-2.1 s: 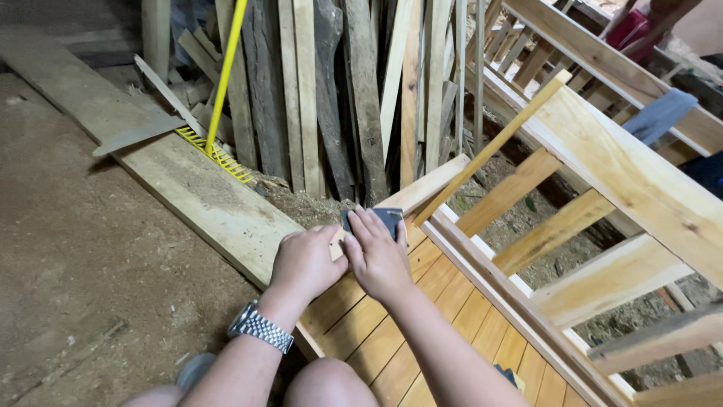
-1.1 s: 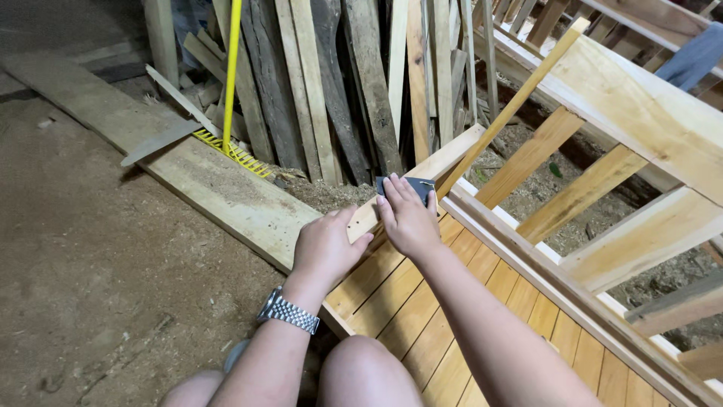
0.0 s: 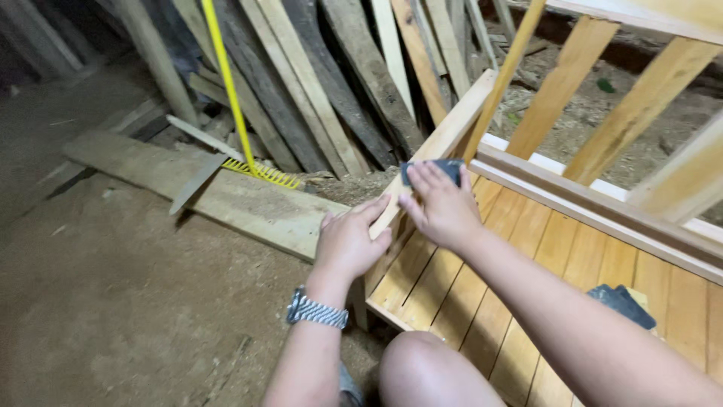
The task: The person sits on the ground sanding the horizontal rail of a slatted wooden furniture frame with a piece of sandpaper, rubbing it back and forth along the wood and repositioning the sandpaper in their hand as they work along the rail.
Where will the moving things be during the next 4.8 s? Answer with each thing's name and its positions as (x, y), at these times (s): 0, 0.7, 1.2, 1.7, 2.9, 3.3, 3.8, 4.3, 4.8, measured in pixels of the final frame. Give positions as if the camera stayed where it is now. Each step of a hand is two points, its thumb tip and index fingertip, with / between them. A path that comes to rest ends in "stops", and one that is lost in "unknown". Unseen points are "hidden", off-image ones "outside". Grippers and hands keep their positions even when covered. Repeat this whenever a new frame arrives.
dark gray folded sandpaper: (433, 172) (452, 152) (454, 148) (453, 142) (448, 155) (440, 156) (431, 160) (429, 175) (442, 165)
left hand: (388, 235)/(387, 196) (392, 232)/(393, 192) (392, 231)/(394, 194) (392, 232)/(393, 192) (396, 227)/(394, 184) (402, 232)/(381, 179) (402, 235)/(393, 184) (403, 234)/(389, 181) (404, 235)/(396, 180)
right hand: (403, 199)/(412, 167) (429, 170)/(429, 149) (427, 162)/(434, 142) (423, 154)/(434, 133) (416, 186)/(432, 148) (412, 186)/(419, 151) (404, 191)/(410, 161) (410, 217)/(411, 174) (425, 197)/(435, 160)

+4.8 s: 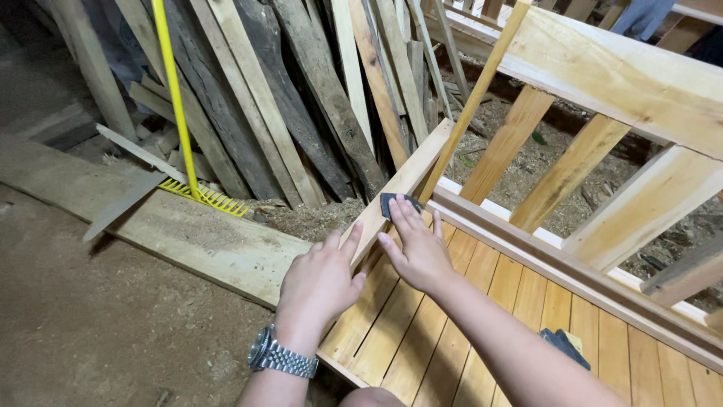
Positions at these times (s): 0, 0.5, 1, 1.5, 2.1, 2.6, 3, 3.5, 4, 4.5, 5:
dark gray folded sandpaper: (400, 207) (395, 208) (381, 226) (372, 238) (393, 210) (402, 202) (408, 192) (411, 187) (404, 191) (392, 197) (387, 211)
left hand: (361, 277)/(355, 220) (365, 271)/(348, 214) (359, 249)/(339, 226) (343, 244)/(341, 228) (343, 247)/(341, 230) (358, 267)/(340, 224) (359, 267)/(349, 226) (360, 266)/(361, 239) (359, 267)/(358, 242) (358, 265)/(351, 241) (359, 264)/(355, 236)
right hand: (383, 237)/(394, 201) (379, 237)/(392, 200) (370, 267)/(373, 224) (363, 283)/(363, 236) (375, 243)/(383, 203) (375, 223)/(388, 191) (382, 206)/(390, 183) (381, 201)/(393, 176) (373, 204)/(383, 180) (365, 220)/(372, 190) (367, 241)/(369, 207)

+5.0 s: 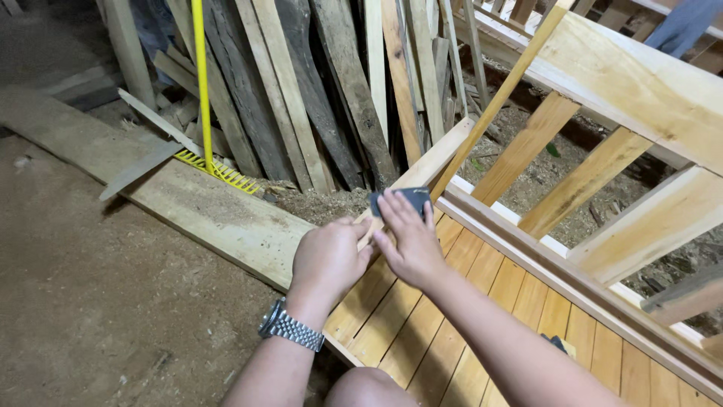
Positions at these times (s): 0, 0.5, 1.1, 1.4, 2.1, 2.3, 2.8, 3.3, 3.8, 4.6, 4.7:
dark gray folded sandpaper: (401, 201) (403, 199) (410, 180) (405, 201) (402, 182) (402, 194) (414, 194) (423, 187) (427, 183) (436, 166) (435, 164)
right hand: (379, 229)/(384, 195) (389, 231)/(384, 200) (387, 191)/(391, 171) (383, 229)/(388, 195) (379, 201)/(384, 178) (375, 218)/(385, 186) (386, 216)/(399, 184) (399, 205)/(417, 176) (403, 196)/(419, 170) (410, 175)/(421, 155) (407, 169)/(422, 151)

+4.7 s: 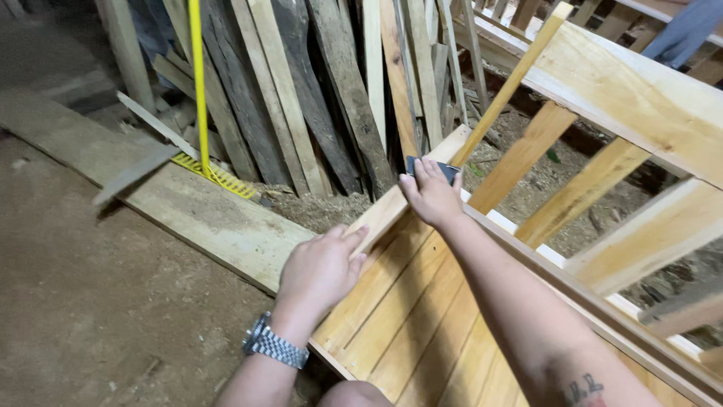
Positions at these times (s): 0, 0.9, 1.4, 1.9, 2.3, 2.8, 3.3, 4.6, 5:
dark gray folded sandpaper: (433, 171) (400, 219) (366, 244) (333, 248) (352, 222) (354, 219) (360, 216) (388, 191) (384, 193)
left hand: (361, 258)/(364, 230) (365, 252)/(361, 224) (369, 219)/(373, 220) (357, 268)/(350, 240) (378, 231)/(370, 220) (379, 232)/(374, 221) (382, 231)/(376, 221) (395, 192)/(397, 191) (386, 196)/(391, 196)
right hand: (404, 176)/(419, 158) (399, 241)/(388, 211) (387, 220)/(384, 214) (383, 201)/(385, 180) (384, 190)/(398, 165) (404, 190)/(417, 168) (416, 190)/(412, 160) (424, 185)/(409, 155) (422, 182)/(409, 156)

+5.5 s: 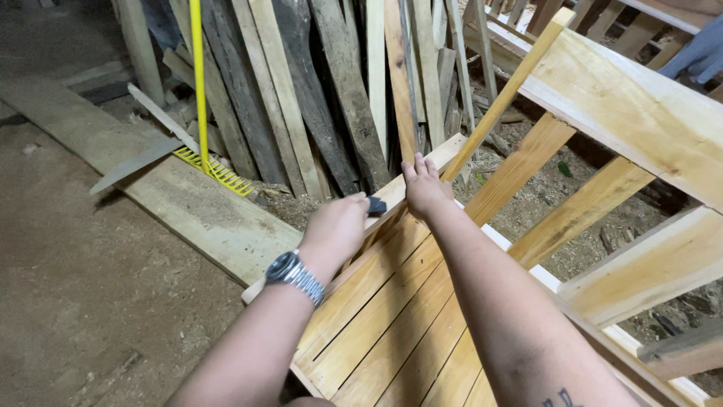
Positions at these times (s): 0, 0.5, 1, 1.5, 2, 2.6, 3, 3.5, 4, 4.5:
dark gray folded sandpaper: (357, 208) (364, 207) (366, 205) (372, 202) (368, 209) (361, 216) (336, 232) (336, 229) (325, 235) (311, 245)
left hand: (359, 209)/(363, 212) (368, 211)/(368, 209) (379, 214)/(379, 213) (384, 209)/(388, 205) (380, 220)/(387, 214) (374, 225)/(377, 220) (354, 249)/(356, 240) (349, 239)/(353, 226) (338, 241)/(343, 227) (311, 255)/(319, 238)
right hand: (419, 189)/(405, 163) (419, 190)/(405, 164) (419, 194)/(404, 165) (418, 194)/(405, 165) (426, 196)/(404, 161) (417, 195)/(404, 158) (416, 207)/(398, 167) (410, 223)/(387, 180) stops

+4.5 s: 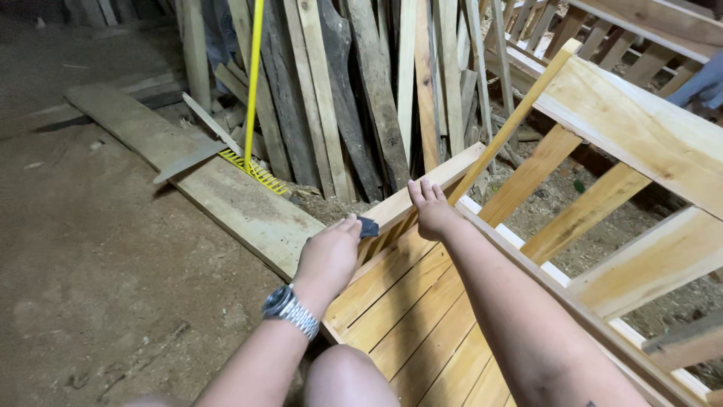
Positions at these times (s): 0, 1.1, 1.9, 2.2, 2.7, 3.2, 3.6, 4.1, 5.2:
dark gray folded sandpaper: (350, 228) (348, 230) (370, 219) (371, 216) (355, 220) (341, 235) (336, 224) (362, 226) (370, 229)
left hand: (351, 236)/(357, 224) (363, 238)/(363, 225) (380, 232)/(382, 223) (381, 224)/(386, 214) (369, 228)/(371, 223) (350, 242)/(355, 236) (310, 217)/(321, 208) (345, 212)/(318, 192) (346, 238)/(336, 229)
right hand: (430, 219)/(411, 179) (422, 226)/(405, 185) (419, 230)/(402, 186) (419, 231)/(403, 187) (420, 230)/(404, 187) (416, 230)/(410, 191) (373, 256)/(368, 244) (384, 238)/(379, 230) (387, 240)/(380, 219)

